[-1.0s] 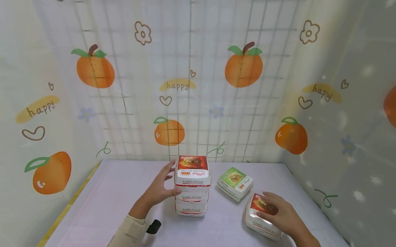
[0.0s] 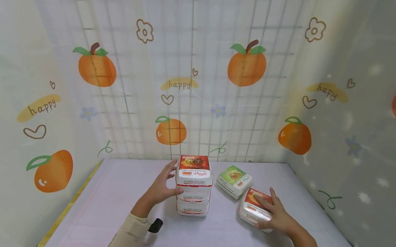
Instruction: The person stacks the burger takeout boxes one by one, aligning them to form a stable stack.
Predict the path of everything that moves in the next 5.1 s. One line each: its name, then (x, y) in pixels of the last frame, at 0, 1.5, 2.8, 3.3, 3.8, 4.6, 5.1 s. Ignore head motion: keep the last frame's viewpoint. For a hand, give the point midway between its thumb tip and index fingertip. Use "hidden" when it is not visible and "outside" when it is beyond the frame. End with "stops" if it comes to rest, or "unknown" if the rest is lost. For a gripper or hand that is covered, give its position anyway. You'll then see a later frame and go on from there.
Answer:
red and white burger box: (257, 209) (256, 205) (257, 196) (254, 188) (250, 180) (243, 168) (238, 161)
right hand: (266, 205) (275, 202) (277, 192) (275, 186) (269, 178) (264, 166) (259, 159)

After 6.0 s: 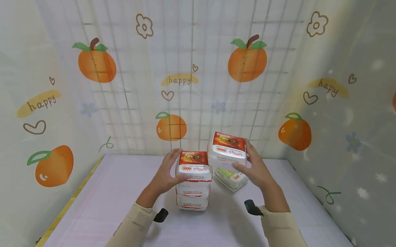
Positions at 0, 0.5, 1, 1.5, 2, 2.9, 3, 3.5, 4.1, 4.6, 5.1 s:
red and white burger box: (227, 151) (221, 149) (215, 149) (208, 148) (202, 149) (197, 151) stops
left hand: (199, 160) (199, 159) (201, 159) (201, 157) (199, 154) (195, 151) stops
right hand: (248, 149) (242, 147) (237, 146) (231, 145) (224, 145) (218, 151) stops

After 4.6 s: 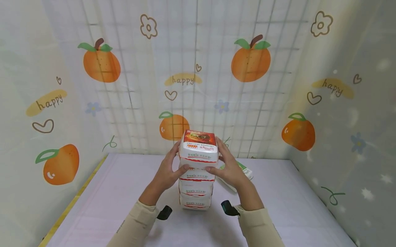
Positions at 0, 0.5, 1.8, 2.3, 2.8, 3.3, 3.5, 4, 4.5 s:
right hand: (221, 149) (222, 150) (223, 152) (222, 152) (222, 152) (223, 153) (223, 154) (224, 154) (239, 151)

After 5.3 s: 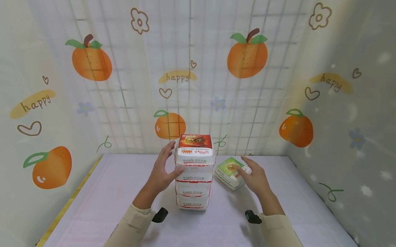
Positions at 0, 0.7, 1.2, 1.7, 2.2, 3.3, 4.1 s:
right hand: (250, 160) (253, 166) (253, 170) (250, 169) (248, 169) (245, 172) (248, 170)

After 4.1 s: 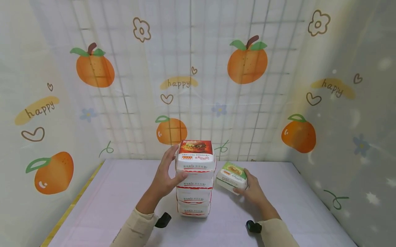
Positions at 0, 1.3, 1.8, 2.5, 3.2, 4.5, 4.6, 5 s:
green and white burger box: (232, 178) (237, 168) (238, 160) (240, 148) (240, 137) (224, 128) (223, 128) (217, 130)
left hand: (196, 157) (195, 154) (197, 153) (199, 151) (200, 150) (199, 147) stops
right hand: (250, 176) (256, 168) (258, 162) (260, 149) (260, 139) (248, 129) (246, 129) (240, 130)

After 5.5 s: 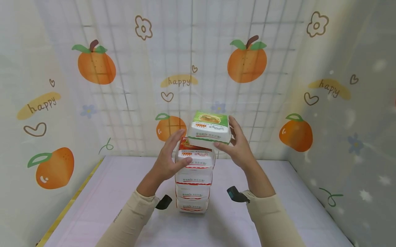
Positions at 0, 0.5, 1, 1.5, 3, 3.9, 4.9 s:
green and white burger box: (210, 129) (205, 131) (202, 131) (199, 132) (200, 136) (199, 136) (201, 133)
right hand: (233, 129) (229, 129) (224, 132) (221, 133) (222, 137) (221, 136) (225, 135)

